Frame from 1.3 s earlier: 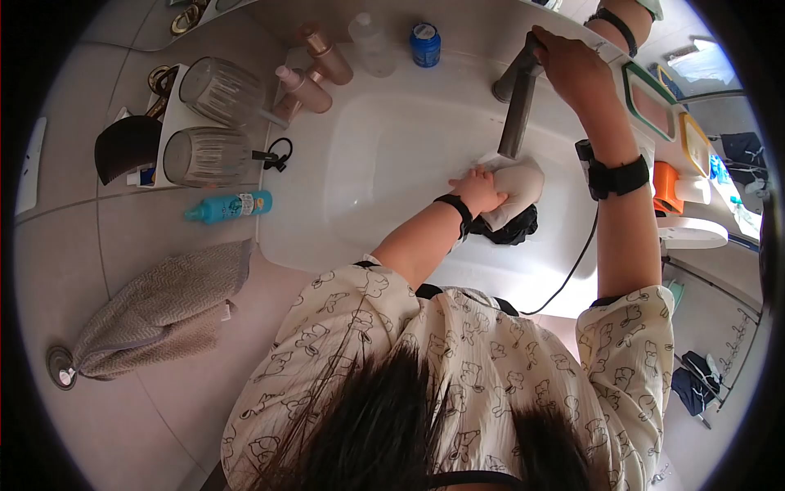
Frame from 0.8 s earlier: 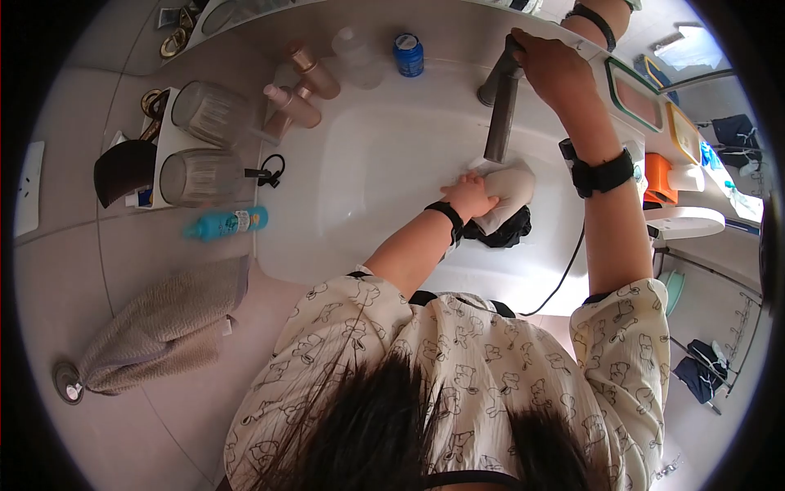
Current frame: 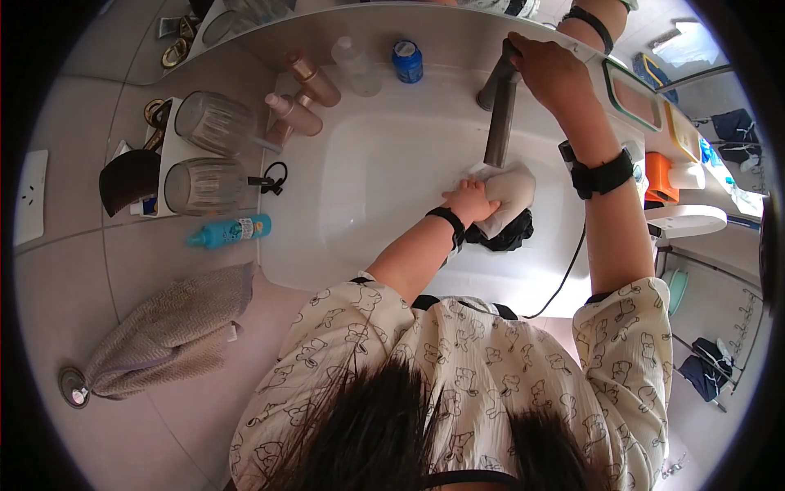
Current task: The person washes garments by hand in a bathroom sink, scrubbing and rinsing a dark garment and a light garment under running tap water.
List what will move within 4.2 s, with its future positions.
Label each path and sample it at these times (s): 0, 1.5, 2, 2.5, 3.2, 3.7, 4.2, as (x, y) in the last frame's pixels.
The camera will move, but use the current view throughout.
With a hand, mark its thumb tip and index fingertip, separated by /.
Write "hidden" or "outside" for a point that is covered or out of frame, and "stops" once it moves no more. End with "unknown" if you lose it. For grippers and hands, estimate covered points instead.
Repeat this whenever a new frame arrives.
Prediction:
dark metal faucet lever: (512, 48) (510, 49) (510, 49) (511, 49) (511, 49) (511, 49) (541, 81)
right hand: (515, 55)/(511, 36) (519, 50)/(526, 50) (521, 51)/(526, 52) (523, 52)/(527, 53) (524, 54)/(528, 54) (523, 56)/(527, 57) (529, 202)/(531, 190)

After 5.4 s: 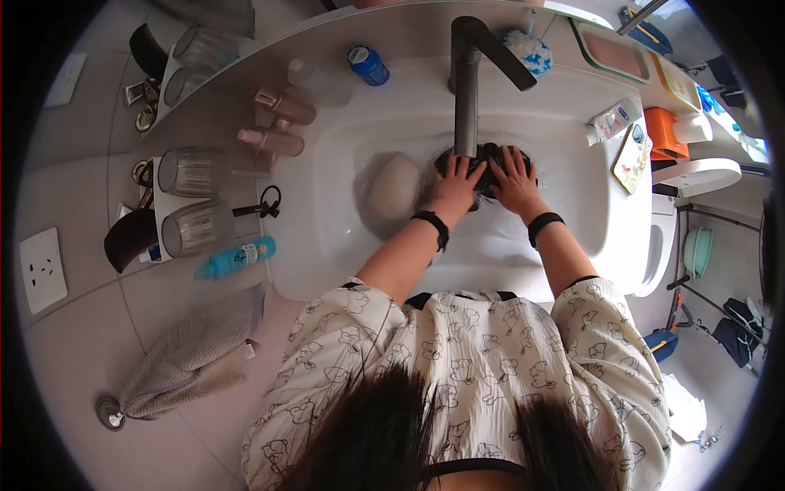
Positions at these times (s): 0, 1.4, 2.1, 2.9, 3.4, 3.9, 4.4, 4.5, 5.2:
black garment: (486, 167) (471, 174) (448, 197) (483, 167) (446, 170) (484, 181) (460, 176) (450, 185) (472, 175)
left hand: (470, 193)/(478, 161) (468, 194)/(456, 169) (438, 157)/(464, 165) (438, 180)/(445, 160) (434, 161)/(456, 170) (466, 166)/(468, 168) (446, 149)/(468, 162) (433, 160)/(462, 167) (448, 189)/(445, 160)
right hand: (497, 187)/(494, 157) (487, 189)/(488, 165) (436, 174)/(442, 165) (519, 168)/(524, 153) (450, 175)/(460, 168) (499, 154)/(506, 142) (465, 187)/(462, 168) (447, 200)/(448, 182) (494, 197)/(485, 170)

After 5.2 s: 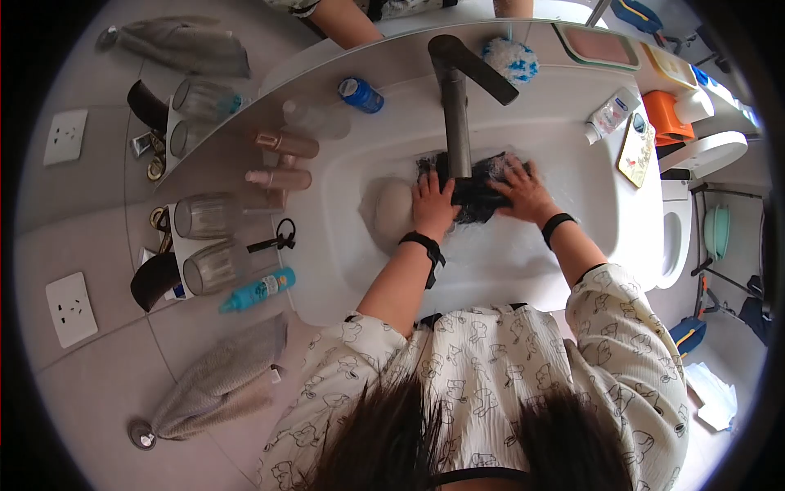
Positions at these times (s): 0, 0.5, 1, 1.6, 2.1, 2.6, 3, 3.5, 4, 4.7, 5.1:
black garment: (477, 189) (449, 202) (490, 208) (519, 139) (508, 108) stops
light beige garment: (390, 211) (390, 211) (390, 211) (390, 211) (431, 211) (461, 204) (442, 203) (442, 210) (447, 175) (441, 202) (453, 210)
left hand: (456, 205)/(450, 177) (450, 194)/(458, 197) (485, 202)/(497, 210) (454, 203)/(434, 169) (431, 199)/(411, 183) (460, 203)/(450, 188) (439, 185)/(446, 180) (444, 210)/(442, 182) (456, 188)/(445, 161) (408, 175)/(446, 175) (439, 190)/(456, 184)
right hand: (501, 209)/(489, 183) (465, 254)/(455, 224) (479, 174)/(471, 169) (539, 107)/(538, 108) (521, 138)/(536, 101) (463, 194)/(464, 172) (466, 201)/(451, 178) (499, 226)/(479, 207) (478, 175)/(480, 168) (447, 204)/(446, 186) (449, 191)/(460, 179)

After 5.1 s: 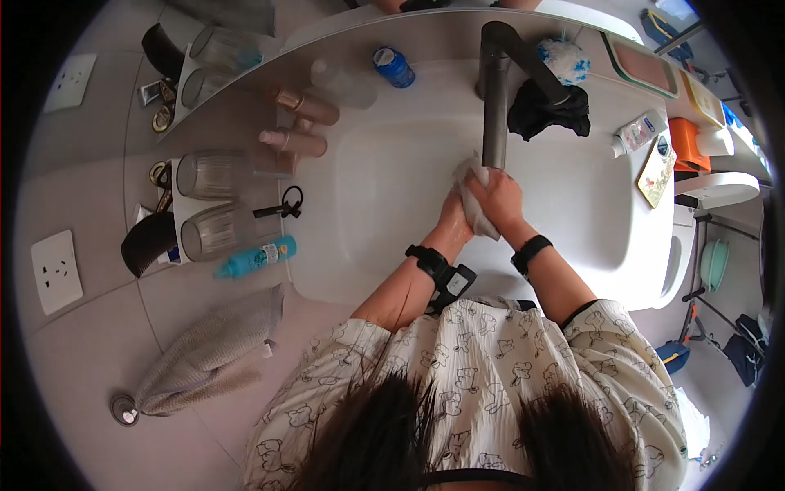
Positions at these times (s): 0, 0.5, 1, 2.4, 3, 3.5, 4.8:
light beige garment: (475, 199) (483, 181) (447, 191) (503, 192) (489, 190) (498, 204) (476, 196)
left hand: (461, 176)/(477, 173) (478, 189)/(471, 161) (435, 171)/(460, 172) (476, 199)/(457, 183) (492, 187)/(473, 176) (494, 182)/(481, 180) (453, 171)/(483, 173)
right hand: (472, 179)/(483, 168) (503, 189)/(500, 160) (444, 206)/(443, 185) (530, 166)/(534, 145) (502, 192)/(502, 156) (511, 197)/(522, 185) (487, 177)/(485, 176)

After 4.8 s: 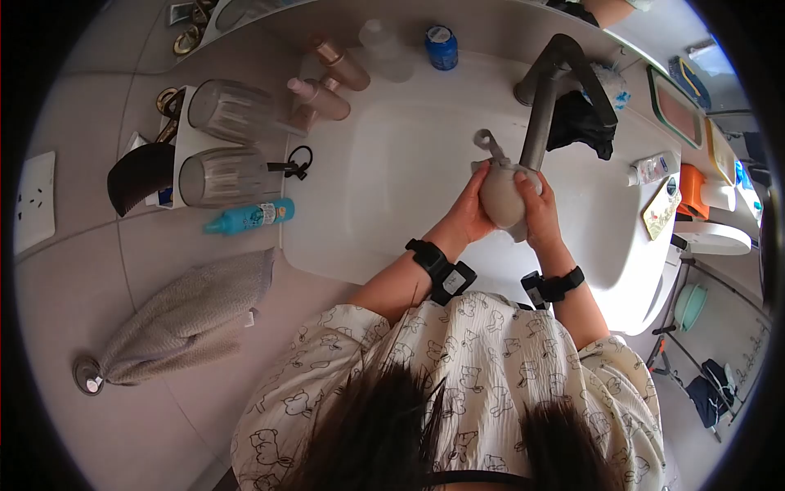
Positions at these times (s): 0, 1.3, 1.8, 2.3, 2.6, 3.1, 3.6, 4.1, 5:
light beige garment: (503, 193) (405, 195) (393, 210) (393, 231) (383, 218) (403, 216) stops
left hand: (482, 163)/(508, 172) (376, 177)/(378, 164) (356, 195)/(357, 179) (359, 212)/(360, 197) (364, 193)/(363, 182) (403, 197)/(404, 181) (407, 218)/(413, 200) stops
right hand: (517, 177)/(513, 175) (517, 197)/(504, 177) (503, 183)/(500, 178) (525, 213)/(521, 192) (573, 272)/(576, 257) (577, 276)/(575, 276) (542, 250)/(546, 236) (505, 178)/(507, 172) (535, 201)/(543, 180)

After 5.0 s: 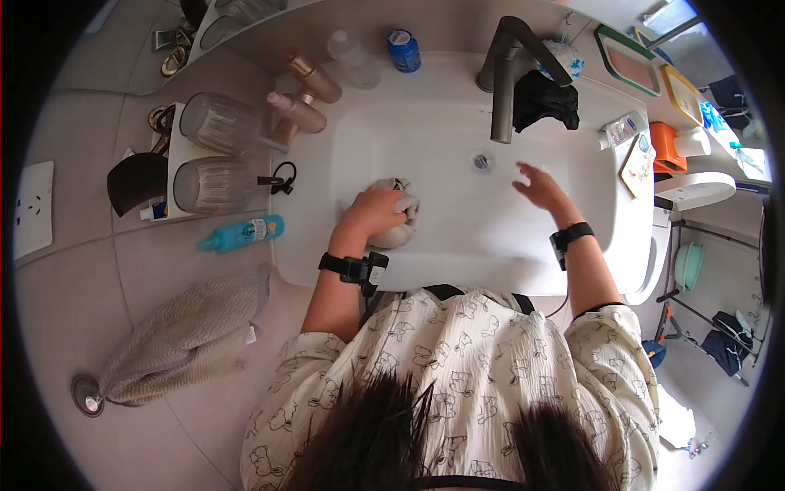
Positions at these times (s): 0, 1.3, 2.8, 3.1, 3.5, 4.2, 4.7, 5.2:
light beige garment: (394, 215) (398, 211) (398, 212) (399, 211) (402, 214) (412, 186) stops
dark metal faucet lever: (538, 50) (538, 50) (538, 50) (538, 50) (538, 50) (526, 36) stops
left hand: (399, 216)/(400, 196) (403, 210)/(403, 190) (403, 211)/(403, 190) (404, 211)/(403, 191) (410, 211)/(411, 189) (474, 208)/(480, 172) (478, 202)/(484, 166) (483, 199)/(488, 165)
right hand: (514, 182)/(518, 161) (476, 193)/(476, 167) (480, 198)/(483, 178) (477, 202)/(481, 185) (534, 120)/(541, 104) (551, 68)/(527, 37) (557, 72)/(525, 33) (558, 68)/(528, 33)

